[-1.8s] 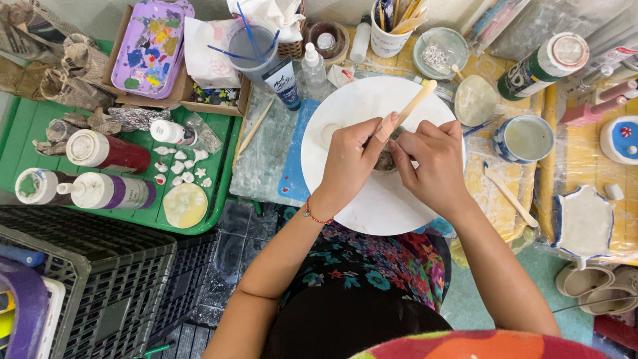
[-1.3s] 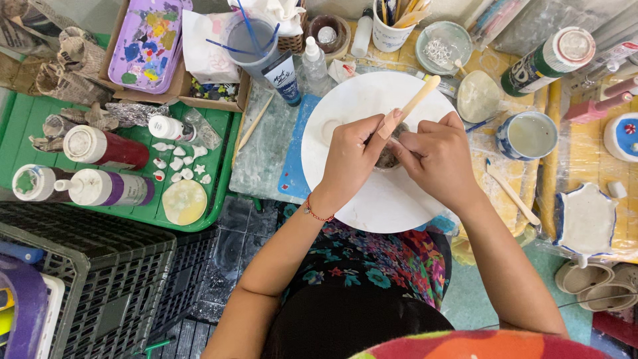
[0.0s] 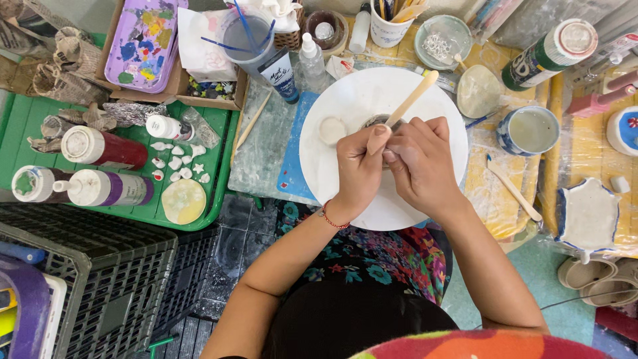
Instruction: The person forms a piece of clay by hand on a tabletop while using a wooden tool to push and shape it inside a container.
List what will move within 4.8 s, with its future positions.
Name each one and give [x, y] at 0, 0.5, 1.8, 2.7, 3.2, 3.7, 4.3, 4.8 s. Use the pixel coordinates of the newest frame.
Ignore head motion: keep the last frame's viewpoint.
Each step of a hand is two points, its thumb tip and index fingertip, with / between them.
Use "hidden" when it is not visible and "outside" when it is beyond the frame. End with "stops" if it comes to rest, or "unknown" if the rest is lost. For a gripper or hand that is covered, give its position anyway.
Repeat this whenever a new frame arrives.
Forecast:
small white clay pot: [332, 131] [332, 131] hidden [331, 133] [326, 136] [362, 147] [387, 158] [381, 154]
left hand: [384, 126]/[389, 152] [379, 113]/[374, 140] [351, 118]/[340, 107] [340, 147]/[331, 133] [333, 146]/[330, 138] [354, 170]/[347, 157] [385, 175]/[356, 131] [376, 145]/[375, 150]
right hand: [383, 151]/[389, 150] [393, 149]/[406, 152] [387, 149]/[412, 154] [400, 148]/[403, 143] [393, 150]/[407, 147] [399, 144]/[401, 130] [396, 153]/[410, 141] [385, 146]/[401, 149]

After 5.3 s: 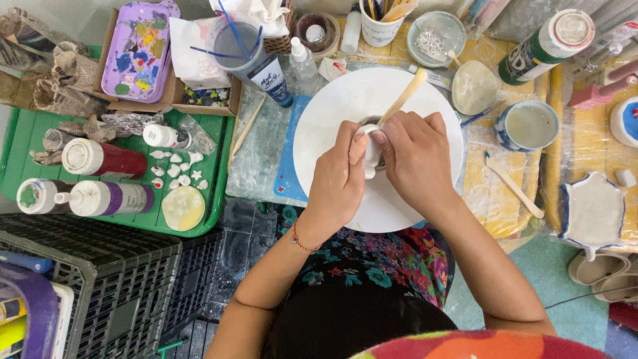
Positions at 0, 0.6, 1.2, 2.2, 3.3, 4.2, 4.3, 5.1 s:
small white clay pot: [370, 148] [351, 138] [328, 146] [318, 146] stops
left hand: [362, 136]/[363, 140] [339, 128]/[342, 122] [323, 141]/[320, 134] [376, 128]/[369, 142] [340, 123]/[385, 120] [280, 129]/[317, 133] [283, 129]/[319, 134] [287, 124]/[326, 130]
right hand: [374, 134]/[386, 138] [381, 137]/[388, 129] [381, 140]/[387, 130] [376, 147]/[385, 135] [377, 153]/[380, 140] [387, 146]/[387, 139] [390, 143]/[393, 136] [376, 149]/[388, 153]

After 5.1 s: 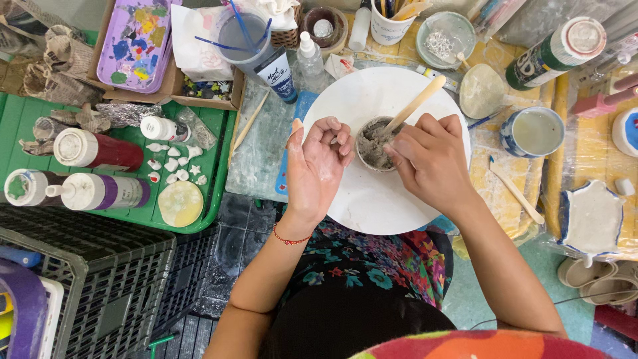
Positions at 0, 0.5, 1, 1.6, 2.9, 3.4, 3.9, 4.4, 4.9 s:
left hand: [296, 122]/[335, 130] [338, 132]/[351, 133] [379, 151]/[382, 145] [377, 151]/[384, 155] [358, 149]/[361, 151] [385, 139]/[386, 144] [385, 139]/[389, 156] [389, 143]/[402, 153] [385, 138]/[394, 149]
right hand: [385, 151]/[397, 156] [379, 149]/[397, 159] [386, 129]/[385, 144] [383, 134]/[389, 143] [397, 141]/[396, 138] [397, 143]/[404, 155] [387, 143]/[395, 158] [389, 149]/[399, 150] [386, 155]/[390, 148]

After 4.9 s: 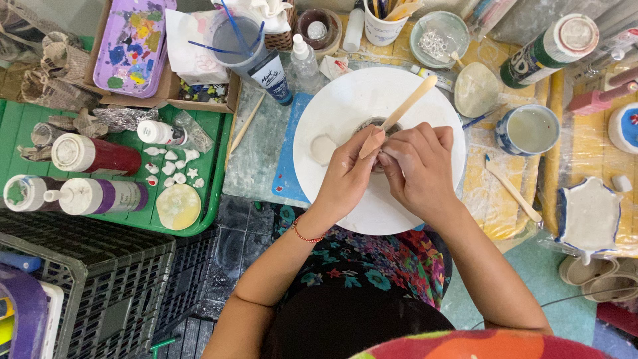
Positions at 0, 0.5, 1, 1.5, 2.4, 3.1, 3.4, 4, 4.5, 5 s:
left hand: [378, 138]/[388, 149] [373, 135]/[370, 154] [361, 131]/[368, 140] [364, 133]/[370, 136] [384, 130]/[370, 144] [358, 128]/[355, 144] [344, 127]/[352, 143] [386, 143]/[384, 156] [395, 148]/[409, 154] [383, 136]/[397, 143]
right hand: [381, 154]/[384, 148] [380, 158]/[381, 148] [390, 145]/[396, 144] [381, 147]/[399, 155] [381, 150]/[389, 141] [399, 145]/[399, 143] [393, 143]/[394, 142] [393, 142]/[393, 157] [393, 153]/[401, 157] [382, 155]/[388, 144]

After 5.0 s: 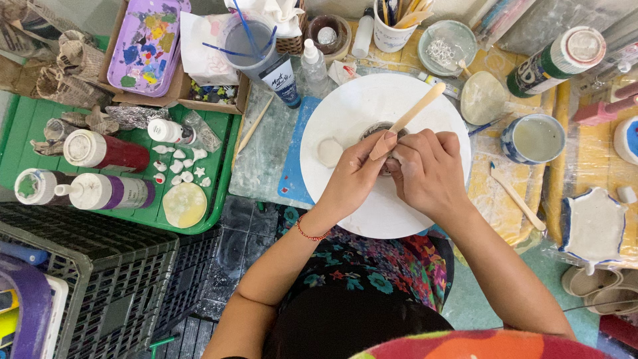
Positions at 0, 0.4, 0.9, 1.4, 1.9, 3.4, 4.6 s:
left hand: [390, 141]/[404, 148] [392, 132]/[403, 131] [388, 128]/[386, 143] [385, 124]/[372, 145] [386, 122]/[377, 148] [360, 136]/[381, 99] [387, 139]/[385, 156]
right hand: [389, 160]/[395, 149] [392, 150]/[398, 145] [391, 152]/[402, 154] [381, 155]/[406, 158] [393, 150]/[399, 133] [392, 153]/[402, 142] [393, 153]/[402, 149]

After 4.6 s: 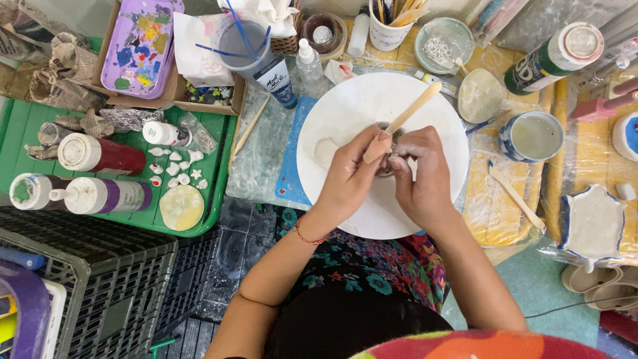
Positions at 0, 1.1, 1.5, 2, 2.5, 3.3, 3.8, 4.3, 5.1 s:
left hand: [385, 140]/[384, 157] [378, 129]/[382, 140] [376, 130]/[379, 144] [376, 132]/[377, 146] [376, 132]/[378, 144] [370, 131]/[374, 141] [368, 129]/[372, 140] [360, 131]/[364, 138] [362, 131]/[364, 139]

